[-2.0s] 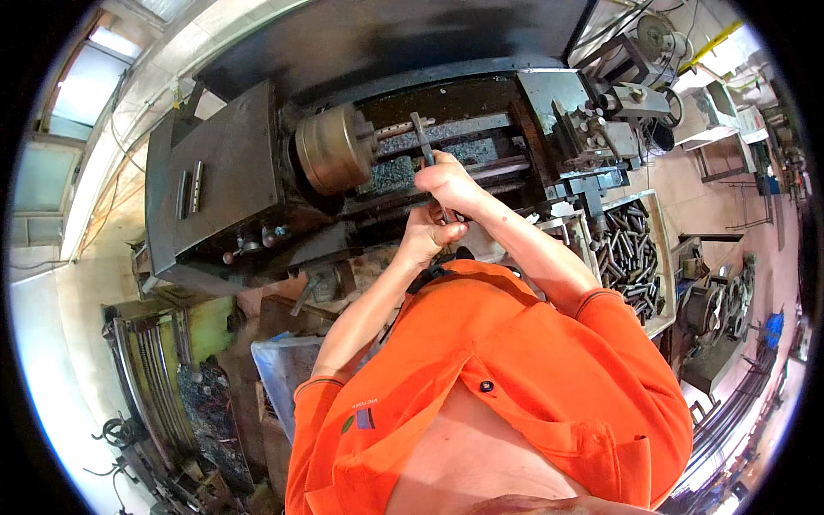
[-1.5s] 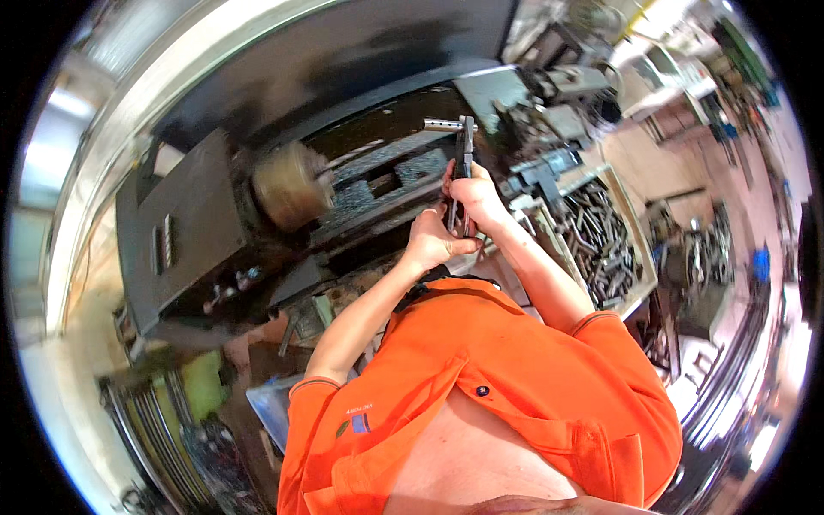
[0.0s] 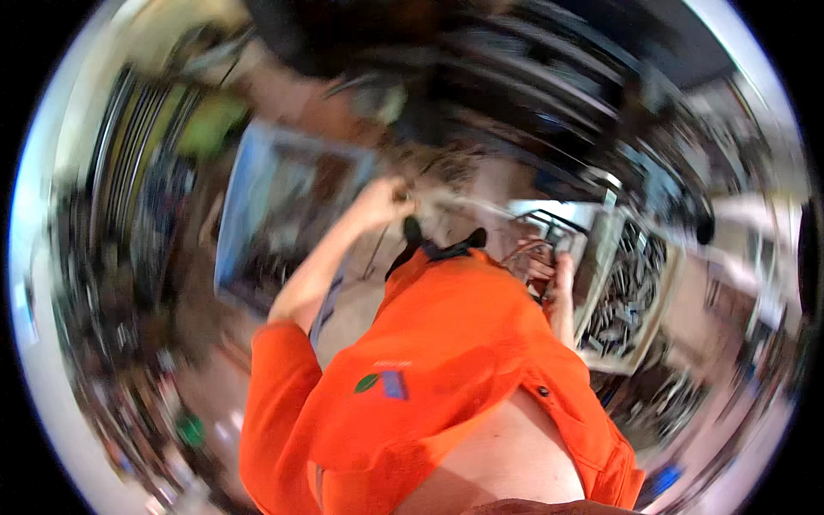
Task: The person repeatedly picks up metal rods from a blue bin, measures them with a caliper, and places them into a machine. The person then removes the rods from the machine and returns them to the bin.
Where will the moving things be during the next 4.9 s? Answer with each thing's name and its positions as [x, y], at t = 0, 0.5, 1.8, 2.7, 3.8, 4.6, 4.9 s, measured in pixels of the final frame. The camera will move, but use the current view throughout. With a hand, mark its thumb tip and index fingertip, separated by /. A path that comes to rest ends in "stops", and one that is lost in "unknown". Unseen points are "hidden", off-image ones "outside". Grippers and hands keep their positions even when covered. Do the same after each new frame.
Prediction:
long metal pliers: [541, 251] [514, 222] [436, 202] [520, 195] [581, 57] [570, 57] [558, 48]
short hollow metal rod: hidden [260, 249] [391, 188] [507, 154] [570, 24] [563, 24] [550, 18]
left hand: [411, 207]/[401, 193] [258, 251]/[255, 247] [385, 178]/[389, 196] [466, 193]/[467, 181] [585, 120]/[577, 115] [565, 123]/[552, 107] [555, 121]/[549, 110]
right hand: [554, 249]/[535, 240] [528, 218]/[505, 221] [448, 237]/[446, 231] [504, 213]/[500, 199] [565, 66]/[566, 67] [551, 63]/[555, 64] [545, 59]/[550, 59]

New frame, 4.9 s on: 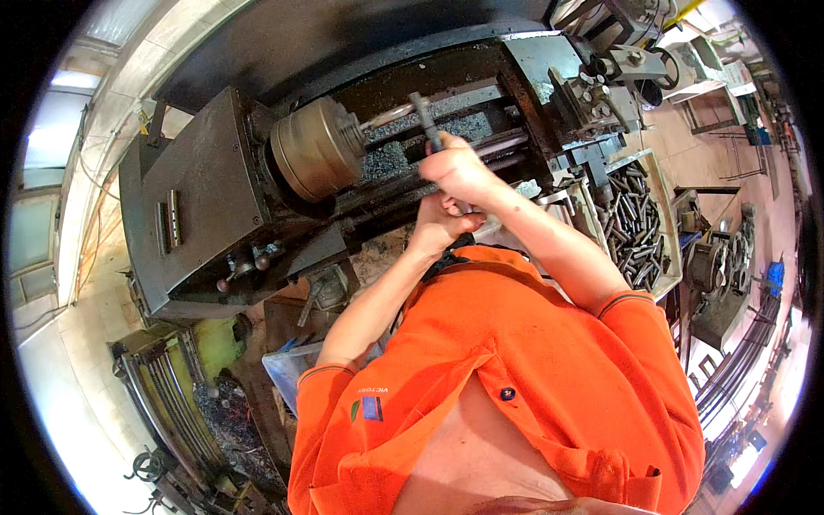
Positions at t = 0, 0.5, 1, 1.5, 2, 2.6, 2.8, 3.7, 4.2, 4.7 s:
long metal pliers: [434, 138] [456, 133] [447, 132] [443, 134] [426, 137] [479, 131] [526, 164] [630, 286] [520, 281] [486, 302]
short hollow metal rod: [402, 111] [422, 104] [413, 105] [407, 107] [394, 110] [450, 97] [518, 117] hidden hidden hidden
left hand: [484, 220]/[472, 212] [496, 215]/[484, 207] [489, 209]/[481, 203] [485, 210]/[476, 202] [477, 210]/[468, 201] [513, 213]/[502, 201] [520, 251]/[499, 222] [449, 297]/[427, 277] [389, 382]/[378, 378] [352, 422]/[348, 420]
right hand: [432, 163]/[435, 156] [443, 158]/[446, 152] [437, 154]/[439, 157] [430, 154]/[432, 156] [421, 158]/[424, 158] [471, 148]/[470, 146] [512, 190]/[505, 166] [645, 272]/[630, 266] [537, 269]/[518, 276] [494, 292]/[480, 301]

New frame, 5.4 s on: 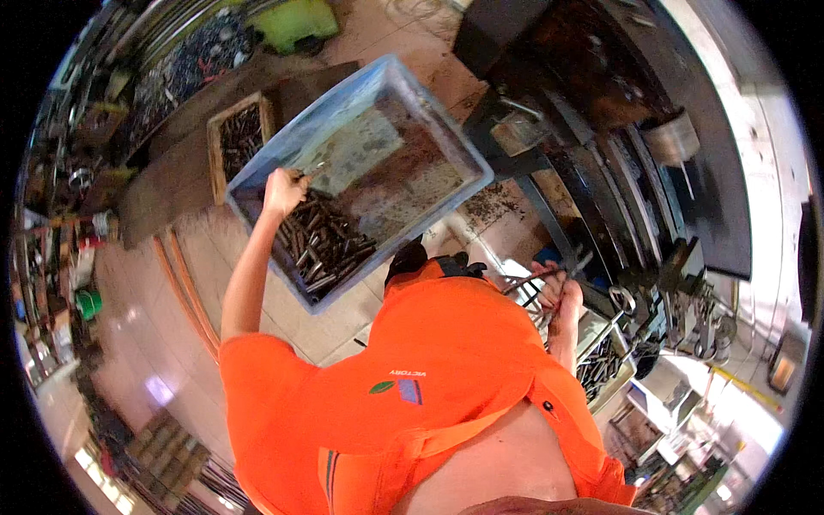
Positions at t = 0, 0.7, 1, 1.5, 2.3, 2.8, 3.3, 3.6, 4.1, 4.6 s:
long metal pliers: [556, 270] [581, 278] [591, 289] [628, 270] [676, 234] [666, 197] [664, 199] [663, 194] [669, 211] [662, 201]
short hollow metal rod: [309, 171] [585, 248] [598, 259] [641, 248] [688, 214] [676, 177] [673, 178] [672, 173] [678, 191] [672, 180]
left hand: [307, 179]/[302, 181] [582, 253]/[578, 244] [598, 267]/[592, 256] [591, 279]/[591, 264] [658, 270]/[649, 261] [651, 247]/[641, 239] [645, 250]/[638, 238] [645, 246]/[635, 236] [648, 255]/[644, 245] [641, 250]/[640, 238]
right hand: [562, 275]/[550, 264] [572, 301]/[569, 295] [579, 310]/[579, 302] [618, 275]/[617, 268] [663, 232]/[662, 228] [652, 200]/[652, 199] [653, 203]/[652, 203] [655, 198]/[653, 199] [655, 207]/[654, 208] [647, 200]/[645, 201]

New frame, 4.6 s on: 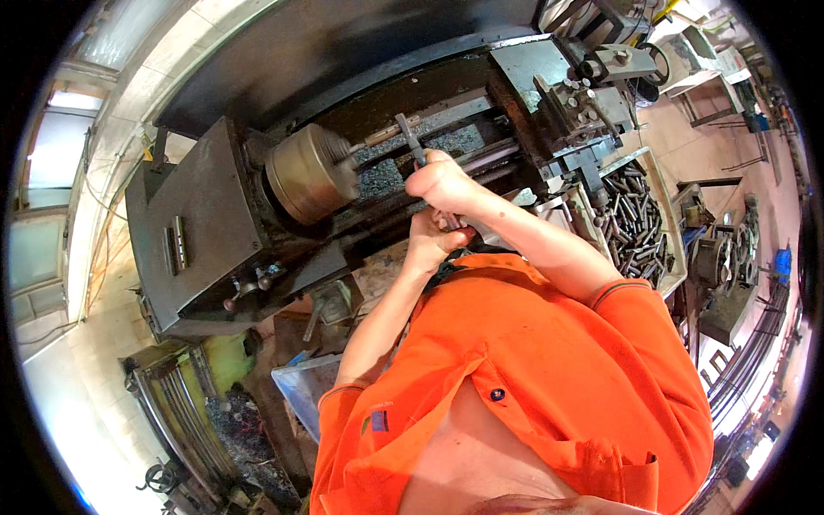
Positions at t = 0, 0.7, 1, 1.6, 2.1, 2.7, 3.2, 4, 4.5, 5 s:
long metal pliers: [420, 156] [432, 148] [402, 159] [420, 151] [432, 151] [581, 224] [621, 282] [511, 309] [512, 332] [510, 327]
short hollow metal rod: [390, 131] [406, 122] [377, 136] [389, 126] [405, 126] [603, 204] hidden hidden hidden hidden
left hand: [475, 232]/[463, 218] [481, 229]/[471, 211] [462, 228]/[451, 219] [472, 223]/[459, 215] [485, 227]/[475, 211] [540, 279]/[530, 224] [486, 310]/[470, 289] [367, 436]/[364, 438] [364, 420]/[364, 415] [363, 423]/[364, 422]
right hand: [417, 184]/[420, 177] [427, 178]/[428, 182] [407, 188]/[405, 192] [409, 173]/[419, 178] [428, 177]/[430, 178] [561, 238]/[558, 210] [632, 275]/[614, 268] [522, 300]/[509, 308] [519, 324]/[505, 332] [518, 327]/[505, 330]

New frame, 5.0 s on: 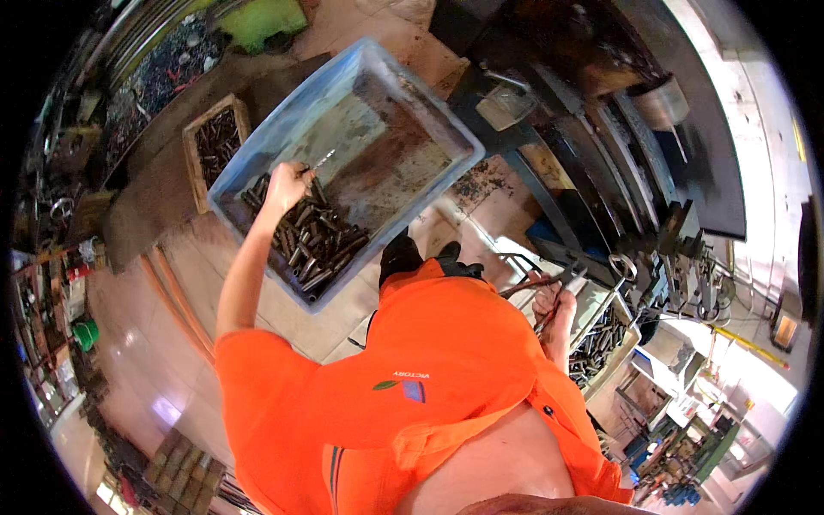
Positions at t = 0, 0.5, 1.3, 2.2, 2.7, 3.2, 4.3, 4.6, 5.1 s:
long metal pliers: [554, 279] [566, 251] [594, 278] [658, 216] [674, 200] [664, 168] stops
short hollow metal rod: [318, 164] [566, 212] [599, 253] [672, 194] [684, 178] [672, 145] [673, 153] [672, 153] [669, 148]
left hand: [310, 176]/[310, 177] [554, 221]/[543, 220] [602, 256]/[589, 252] [626, 253]/[627, 237] [659, 240]/[654, 231] [656, 212]/[640, 202] [649, 216]/[641, 207] [649, 216]/[644, 207] [647, 214]/[636, 204]
right hand: [559, 285]/[547, 276] [557, 283]/[554, 273] [585, 297]/[582, 291] [646, 209]/[645, 209] [662, 197]/[659, 194] [648, 165]/[647, 167] [651, 171]/[650, 172] [648, 171]/[647, 171] [647, 165]/[644, 169]

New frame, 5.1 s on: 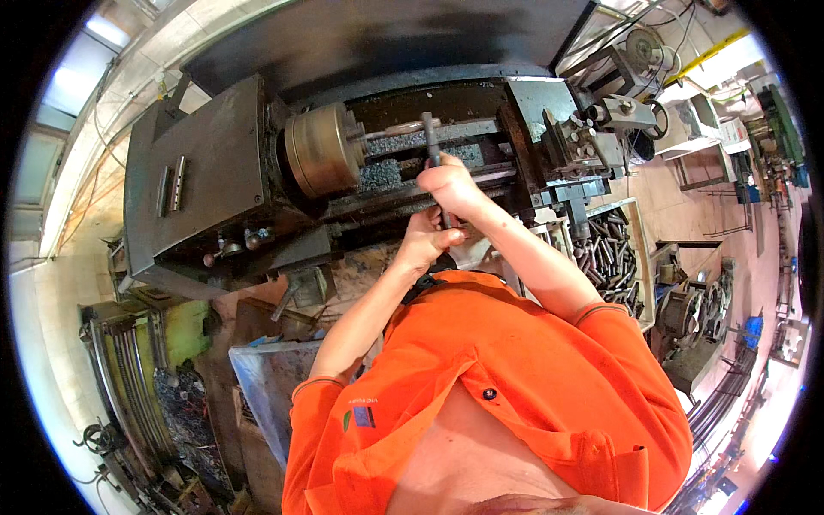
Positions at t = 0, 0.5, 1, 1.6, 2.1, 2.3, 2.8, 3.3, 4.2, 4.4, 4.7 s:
long metal pliers: [435, 154] [419, 157] [411, 157] [421, 154] [504, 170] [543, 215] [569, 316] [576, 293] [489, 337] [494, 336] [453, 331]
short hollow metal rod: [411, 127] [393, 128] [388, 129] [394, 127] [505, 124] [558, 187] hidden hidden hidden hidden hidden
short hollow metal rod: hidden hidden hidden hidden hidden hidden hidden hidden [330, 388] [328, 389] [312, 403]
left hand: [465, 233]/[455, 224] [455, 230]/[448, 221] [451, 228]/[443, 223] [464, 224]/[447, 223] [495, 247]/[480, 207] [512, 272]/[504, 215] [503, 306]/[500, 280] [428, 347]/[409, 333] [324, 382]/[320, 388] [322, 387]/[320, 392] [308, 411]/[312, 406]
right hand: [419, 178]/[426, 177] [409, 177]/[414, 176] [406, 177]/[411, 176] [410, 173]/[414, 174] [492, 189]/[488, 168] [527, 234]/[528, 200] [571, 315]/[563, 311] [589, 289]/[567, 287] [499, 331]/[487, 342] [504, 329]/[492, 337] [456, 342]/[445, 340]

